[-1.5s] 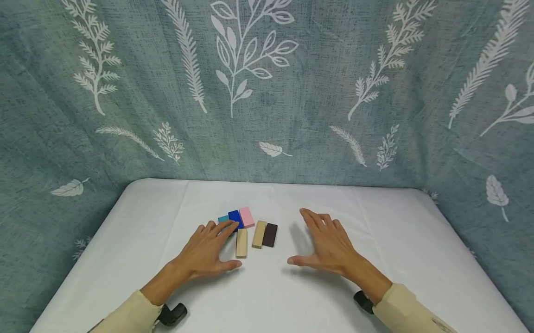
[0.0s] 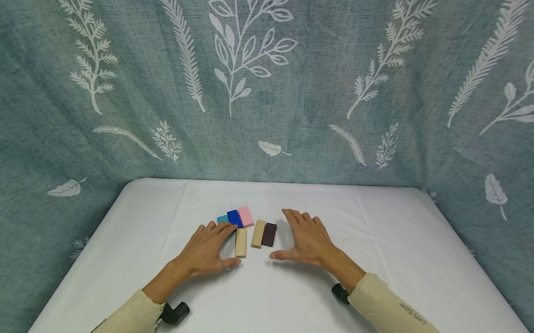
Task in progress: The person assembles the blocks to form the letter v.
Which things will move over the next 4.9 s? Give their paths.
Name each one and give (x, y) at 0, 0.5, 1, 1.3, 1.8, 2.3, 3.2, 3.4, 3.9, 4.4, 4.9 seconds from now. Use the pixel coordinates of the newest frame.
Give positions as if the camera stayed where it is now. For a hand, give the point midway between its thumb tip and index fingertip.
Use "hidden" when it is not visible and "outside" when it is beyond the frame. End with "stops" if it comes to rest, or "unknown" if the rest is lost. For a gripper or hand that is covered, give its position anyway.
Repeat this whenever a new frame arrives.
right hand: (282, 229) (277, 229) (275, 230) (271, 230) (267, 231) (263, 231) stops

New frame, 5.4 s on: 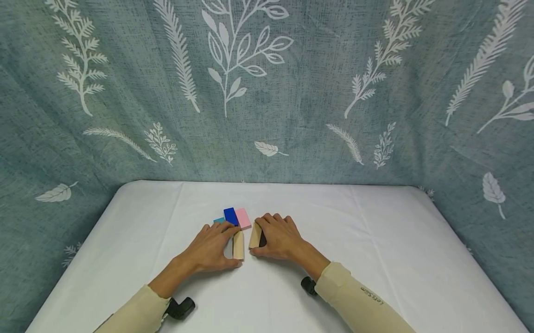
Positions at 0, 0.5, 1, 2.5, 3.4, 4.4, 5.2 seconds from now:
light wooden block: (255, 235) (256, 234) (264, 231) (305, 262) (306, 283) (304, 287) (303, 288)
right hand: (260, 233) (260, 232) (268, 228) (309, 259) (309, 280) (307, 285) (307, 286)

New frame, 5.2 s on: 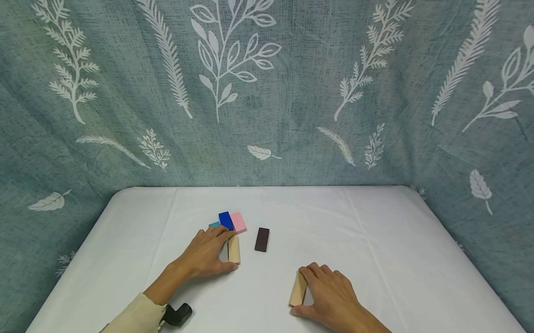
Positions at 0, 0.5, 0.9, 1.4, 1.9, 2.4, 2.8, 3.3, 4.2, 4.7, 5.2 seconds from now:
light wooden block: (234, 249) (235, 251) (240, 258) (253, 275) (264, 287) (270, 289) (272, 288) stops
left hand: (244, 246) (245, 248) (250, 255) (262, 272) (271, 284) (277, 286) (279, 285) (281, 286) stops

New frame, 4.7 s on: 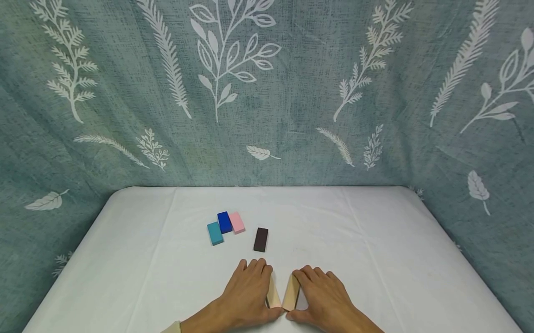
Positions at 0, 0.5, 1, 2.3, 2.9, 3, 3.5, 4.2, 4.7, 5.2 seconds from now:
light wooden block: (273, 291) (273, 292) (272, 293) (276, 303) stops
left hand: (282, 288) (282, 289) (282, 288) (286, 284) (298, 289) stops
right hand: (296, 291) (296, 291) (295, 291) (297, 288) (306, 289) (307, 289) (308, 289) (307, 288) (308, 283) (310, 271)

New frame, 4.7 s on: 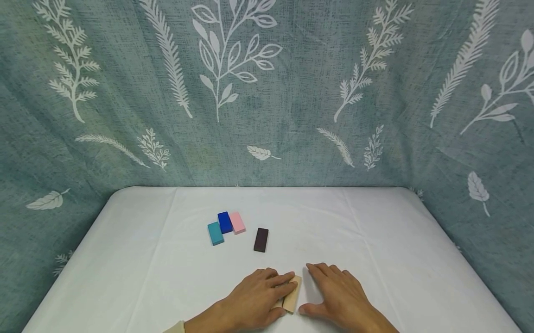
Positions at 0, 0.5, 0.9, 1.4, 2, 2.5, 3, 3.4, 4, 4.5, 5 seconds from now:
right hand: (309, 283) (310, 271) (312, 262) (316, 251) (309, 242) (295, 238) (287, 236) (282, 236) (276, 236) (273, 237) (269, 239)

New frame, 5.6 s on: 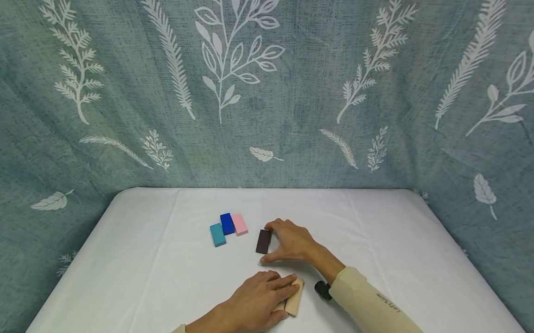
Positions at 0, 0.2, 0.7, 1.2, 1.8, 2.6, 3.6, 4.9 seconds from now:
dark brown block: (264, 241) (264, 241) (264, 242) (264, 241) (266, 240) (268, 238) (277, 237) (295, 242)
right hand: (269, 241) (269, 241) (270, 239) (270, 239) (272, 237) (274, 235) (283, 234) (299, 239)

